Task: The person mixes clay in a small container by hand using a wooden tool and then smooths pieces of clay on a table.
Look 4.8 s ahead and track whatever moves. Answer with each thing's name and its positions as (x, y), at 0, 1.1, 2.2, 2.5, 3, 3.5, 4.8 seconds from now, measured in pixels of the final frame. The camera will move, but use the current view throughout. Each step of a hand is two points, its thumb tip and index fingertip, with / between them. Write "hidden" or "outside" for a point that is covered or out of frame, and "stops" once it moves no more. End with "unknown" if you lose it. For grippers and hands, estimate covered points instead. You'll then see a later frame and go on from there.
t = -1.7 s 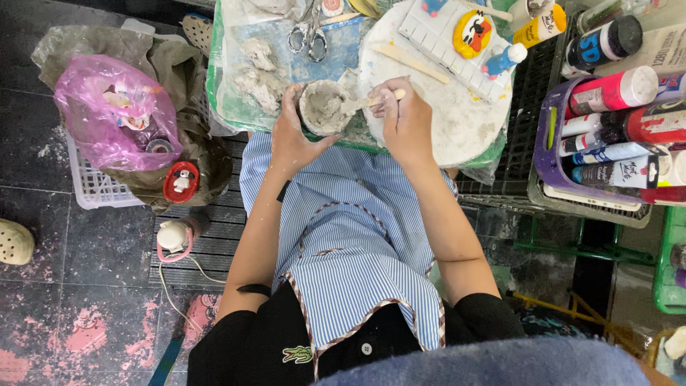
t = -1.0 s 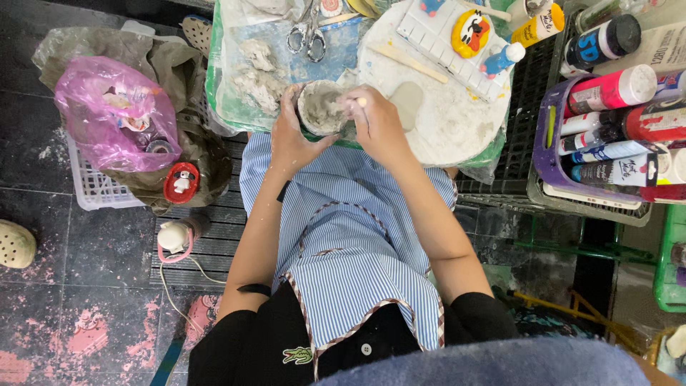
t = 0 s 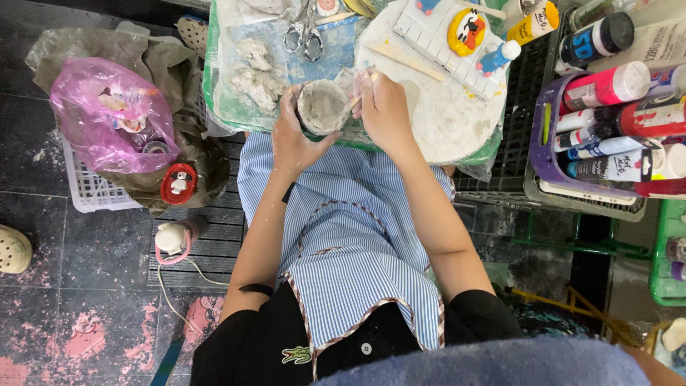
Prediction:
clay-coated wooden stick: (355, 99) (347, 113) (347, 91) (356, 86) (339, 93) (329, 85) (345, 71)
left hand: (340, 133)/(294, 85) (331, 138)/(281, 79) (330, 139)/(290, 89) (330, 138)/(289, 90) (330, 139)/(291, 89) (331, 138)/(292, 89) (330, 139)/(286, 89)
right hand: (364, 76)/(357, 94) (342, 122)/(345, 116) (345, 86)/(351, 82) (357, 80)/(361, 73) (335, 89)/(339, 84) (324, 83)/(331, 78) (346, 55)/(355, 58)

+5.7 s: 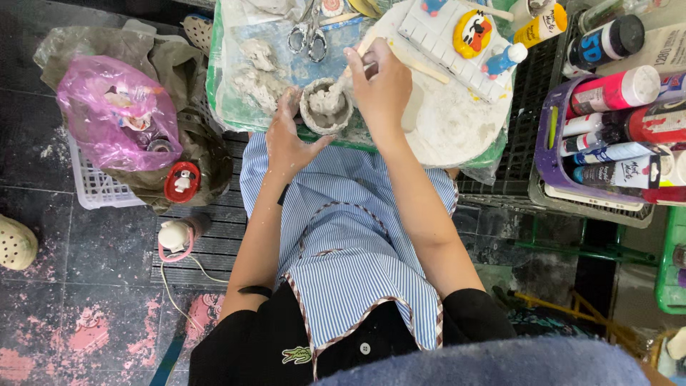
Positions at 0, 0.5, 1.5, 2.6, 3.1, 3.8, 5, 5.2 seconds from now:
clay-coated wooden stick: (350, 68) (337, 72) (349, 126) (348, 121) (357, 127) (357, 132) (370, 134) (374, 130)
left hand: (332, 137)/(289, 86) (334, 135)/(288, 85) (333, 136)/(289, 84) (332, 138)/(290, 81) (347, 134)/(288, 77) (342, 134)/(291, 80) (342, 135)/(300, 78) (343, 133)/(300, 78)
right hand: (347, 53)/(362, 61) (330, 63)/(342, 63) (355, 133)/(355, 128) (364, 130)/(364, 129) (358, 133)/(365, 129) (378, 154)/(377, 147) (389, 143)/(385, 140) (394, 134)/(386, 136)

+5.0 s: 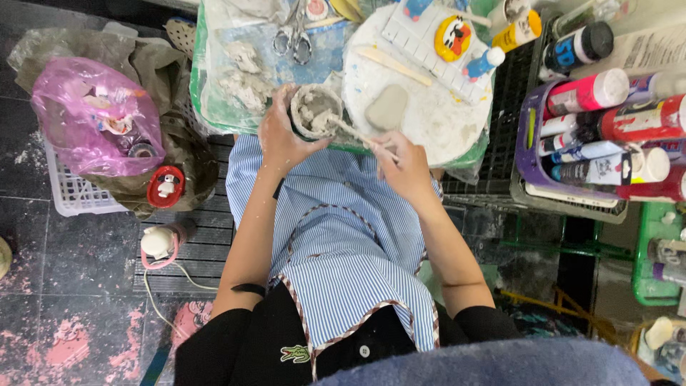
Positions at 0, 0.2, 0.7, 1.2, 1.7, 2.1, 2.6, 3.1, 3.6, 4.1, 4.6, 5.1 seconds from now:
left hand: (331, 137)/(289, 82) (332, 136)/(289, 82) (331, 138)/(291, 86) (331, 139)/(293, 86) (333, 140)/(292, 86) (332, 138)/(295, 85) (337, 137)/(291, 82) (334, 137)/(291, 83) (332, 137)/(290, 84) (332, 140)/(281, 82) (312, 151)/(297, 128) (299, 147)/(274, 120)
right hand: (377, 145)/(374, 142) (382, 136)/(374, 138) (384, 146)/(377, 141) (371, 152)/(373, 149) (375, 150)/(369, 154) (380, 145)/(369, 150) (386, 139)/(375, 143) (383, 154)/(376, 157) (391, 151)/(387, 150) (365, 149)/(363, 138) (366, 151)/(373, 149) (378, 153)/(385, 151)

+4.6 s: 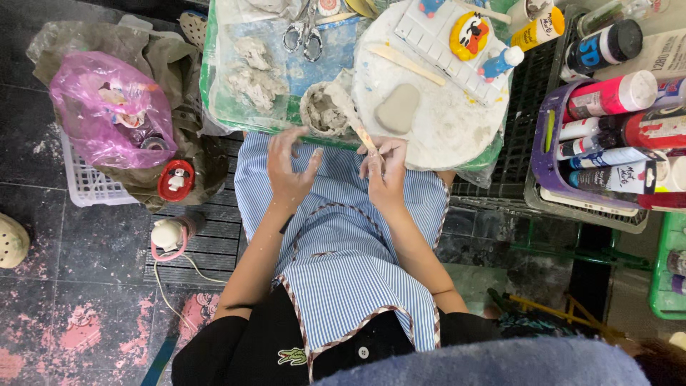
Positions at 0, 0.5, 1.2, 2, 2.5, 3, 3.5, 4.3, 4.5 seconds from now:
small round container of clay: (326, 108) (326, 108) (326, 108) (326, 108) (326, 108) (326, 108) (322, 108) (305, 117) (303, 117)
clay-coated wooden stick: (358, 128) (374, 128) (371, 130) (342, 143) (351, 135) (357, 132) (362, 135) (338, 131) (337, 130)
left hand: (320, 151)/(305, 127) (307, 146)/(283, 119) (288, 153)/(270, 134) (337, 162)/(335, 150) (306, 126)/(311, 118) (313, 129)/(299, 125) (336, 138)/(282, 91) (326, 144)/(273, 91) (328, 143)/(274, 89)
right hand: (374, 152)/(381, 151) (386, 155)/(394, 153) (384, 157)/(391, 155) (349, 166)/(353, 152) (357, 163)/(356, 151) (364, 159)/(364, 147) (375, 159)/(375, 145) (354, 146)/(355, 131) (349, 147)/(347, 133)

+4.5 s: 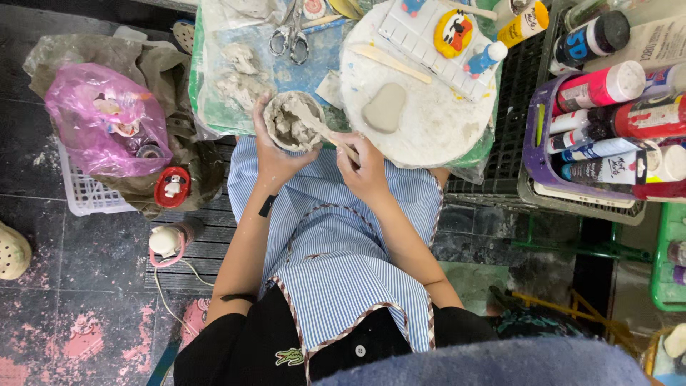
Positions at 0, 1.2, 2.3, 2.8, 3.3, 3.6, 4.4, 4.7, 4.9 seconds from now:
small round container of clay: (294, 121) (321, 111) (312, 117) (332, 134) (311, 123) (318, 126) (327, 141) (334, 143) (326, 140)
clay-coated wooden stick: (327, 133) (420, 154) (405, 129) (368, 127) (379, 135) (403, 129) (393, 141) (402, 145) (405, 141)
left hand: (319, 146)/(264, 94) (343, 141)/(294, 67) (338, 148)/(282, 77) (352, 167)/(306, 83) (339, 155)/(285, 79) (342, 152)/(286, 83) (344, 174)/(307, 101) (349, 177)/(312, 95) (343, 178)/(310, 93)
right hand: (340, 149)/(337, 135) (427, 167)/(436, 150) (415, 148)/(418, 134) (388, 145)/(389, 136) (405, 152)/(405, 152) (413, 145)/(416, 136) (416, 145)/(421, 138) (422, 150)/(426, 143) (425, 144)/(428, 140)

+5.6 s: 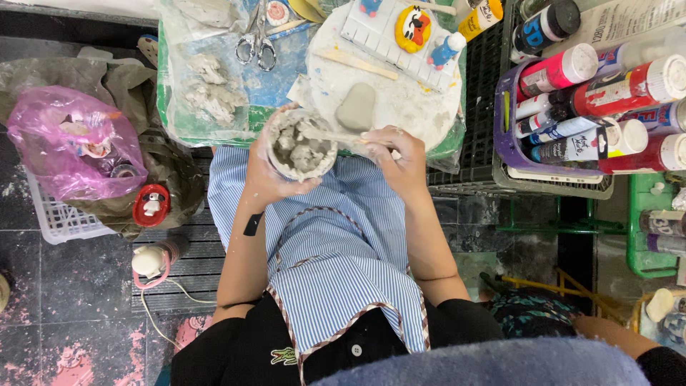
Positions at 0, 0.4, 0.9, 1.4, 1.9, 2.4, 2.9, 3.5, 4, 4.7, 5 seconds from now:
small round container of clay: (300, 145) (290, 139) (278, 134) (290, 145) (293, 147) (296, 151) (287, 141) (274, 121) (266, 117) (266, 115) (279, 118)
clay-coated wooden stick: (345, 137) (357, 143) (372, 126) (343, 121) (355, 119) (350, 117) (356, 122) (347, 123) (341, 130) (335, 146) (342, 155)
left hand: (319, 181)/(290, 106) (306, 177)/(283, 106) (302, 167)/(254, 96) (303, 183)/(279, 107) (303, 186)/(273, 106) (306, 188)/(278, 117) (305, 177)/(262, 111) (303, 147)/(238, 105) (297, 136)/(232, 111) (285, 131)/(238, 111) (299, 133)/(253, 111)
right hand: (374, 143)/(368, 135) (388, 146)/(384, 142) (395, 141)/(393, 132) (379, 129)/(373, 121) (381, 123)/(383, 117) (381, 124)/(380, 119) (383, 132)/(384, 126) (367, 135)/(371, 128) (363, 142)/(362, 135) (360, 150)/(358, 145) (370, 153)/(368, 150)

